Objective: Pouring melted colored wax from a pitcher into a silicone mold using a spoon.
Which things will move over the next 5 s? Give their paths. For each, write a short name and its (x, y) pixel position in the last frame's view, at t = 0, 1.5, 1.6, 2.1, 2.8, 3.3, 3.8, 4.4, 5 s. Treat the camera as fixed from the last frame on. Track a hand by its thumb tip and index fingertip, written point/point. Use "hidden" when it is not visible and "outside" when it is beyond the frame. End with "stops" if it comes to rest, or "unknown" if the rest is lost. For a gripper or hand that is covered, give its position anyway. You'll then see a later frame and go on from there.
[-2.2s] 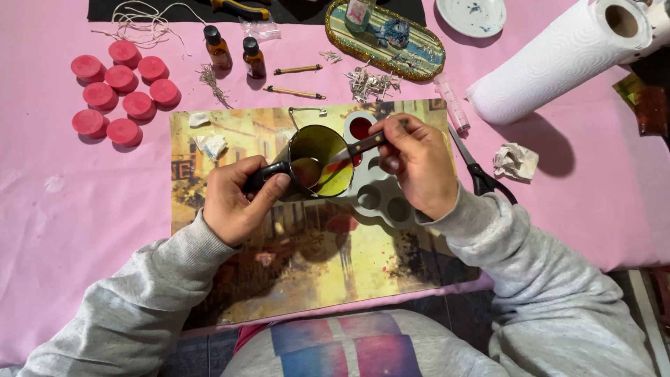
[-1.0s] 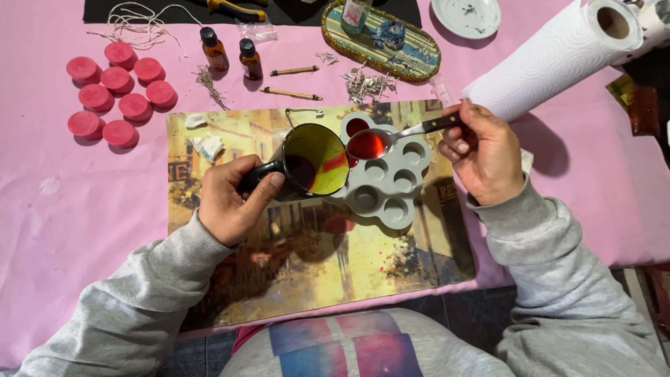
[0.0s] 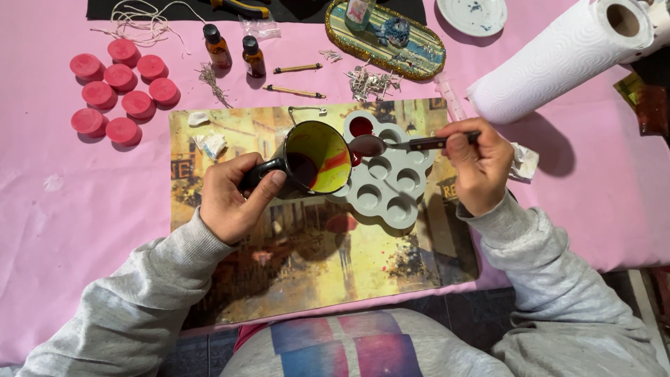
metal spoon with dark wooden handle: (408, 145) (349, 153) (352, 151) (375, 142) (414, 131) (409, 133) (414, 132) (342, 148) (345, 156)
right hand: (452, 132)/(439, 137) (398, 113)/(382, 125) (404, 111)/(387, 122) (433, 105)/(416, 116) (474, 102)/(457, 113) (461, 105)/(448, 114) (472, 106)/(453, 116) (368, 138)/(360, 136) (389, 116)/(373, 126)

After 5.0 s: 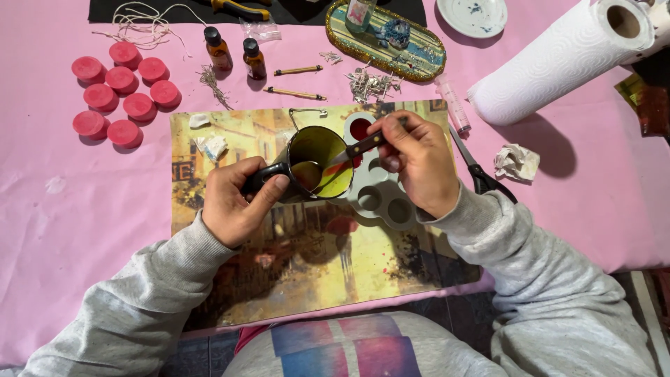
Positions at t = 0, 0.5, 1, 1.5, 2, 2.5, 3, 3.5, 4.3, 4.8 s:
metal spoon with dark wooden handle: (344, 156) (366, 144) (397, 138) (419, 132) (409, 146) (423, 121) (337, 152) (341, 158) (370, 140) (395, 134)
right hand: (388, 116)/(373, 127) (421, 104)/(402, 116) (455, 101)/(437, 112) (482, 102)/(462, 112) (455, 128)/(441, 136) (497, 91)/(474, 106) (355, 137)/(349, 134) (374, 125)/(361, 138) (426, 101)/(408, 111) (454, 99)/(436, 110)

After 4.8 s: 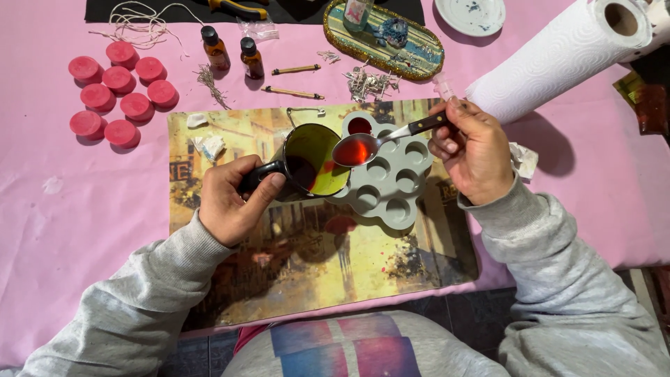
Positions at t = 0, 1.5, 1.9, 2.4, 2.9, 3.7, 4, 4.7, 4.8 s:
metal spoon with dark wooden handle: (396, 133) (417, 133) (381, 138) (340, 152) (344, 152) (387, 140) (404, 136) (413, 134) (412, 134)
right hand: (454, 98)/(436, 110) (471, 111)/(456, 121) (454, 93)/(430, 107) (358, 132)/(352, 136) (393, 115)/(380, 126) (446, 105)/(430, 114) (464, 103)/(446, 113) (473, 107)/(456, 115) (470, 107)/(454, 117)

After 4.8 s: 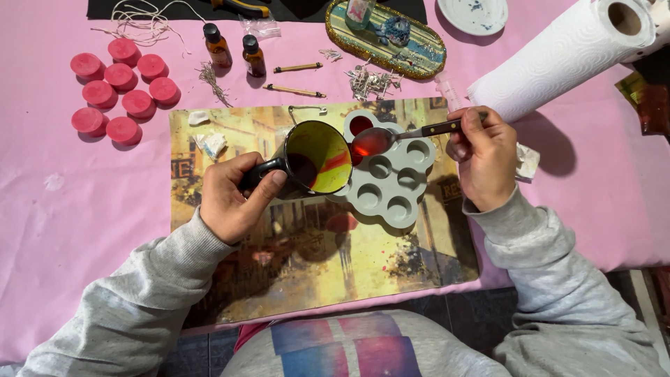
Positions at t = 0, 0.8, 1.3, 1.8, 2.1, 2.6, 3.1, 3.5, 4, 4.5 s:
metal spoon with dark wooden handle: (412, 133) (419, 128) (338, 148) (339, 156) (350, 147) (376, 139) (403, 135) (420, 131) (398, 159) (398, 177)
right hand: (471, 106)/(455, 116) (478, 105)/(459, 116) (359, 138)/(352, 134) (370, 122)/(360, 135) (400, 111)/(384, 120) (432, 102)/(415, 112) (462, 102)/(445, 112) (484, 100)/(466, 110) (449, 130)/(436, 138) (436, 173)/(427, 171)

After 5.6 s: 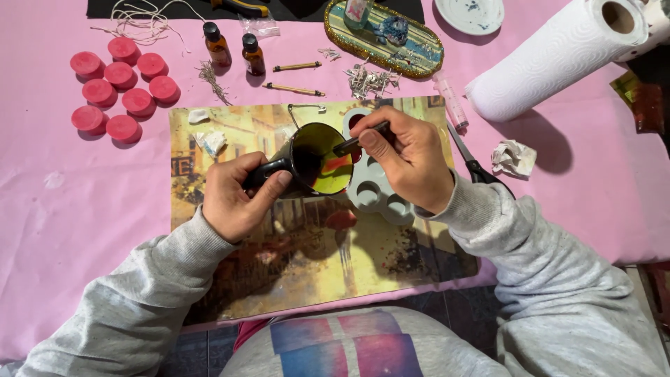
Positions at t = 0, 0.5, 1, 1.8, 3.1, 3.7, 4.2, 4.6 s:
metal spoon with dark wooden handle: (339, 150) (346, 155) (368, 146) (414, 136) (417, 148) (348, 144) (344, 152) (365, 142)
right hand: (361, 129)/(353, 134) (396, 120)/(381, 131) (425, 110)/(406, 119) (477, 107)/(457, 117) (479, 119)/(461, 131) (376, 131)/(366, 132) (387, 115)/(373, 129) (420, 106)/(403, 115)

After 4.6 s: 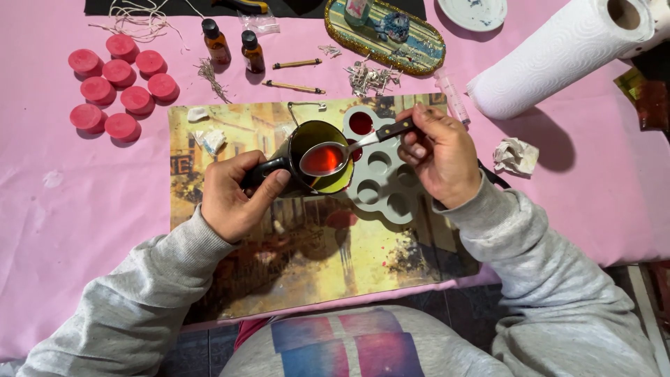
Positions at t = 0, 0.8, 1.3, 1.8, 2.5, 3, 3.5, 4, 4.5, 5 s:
metal spoon with dark wooden handle: (364, 141) (407, 132) (410, 146) (401, 166) (380, 143) (343, 156) (354, 148) (384, 139) (418, 132) (400, 156)
right hand: (419, 105)/(402, 114) (470, 99)/(452, 109) (467, 114)/(449, 123) (447, 150)/(430, 157) (453, 101)/(432, 114) (370, 131)/(361, 137) (410, 109)/(392, 120) (443, 103)/(426, 113) (482, 102)/(463, 112) (454, 126)/(439, 136)

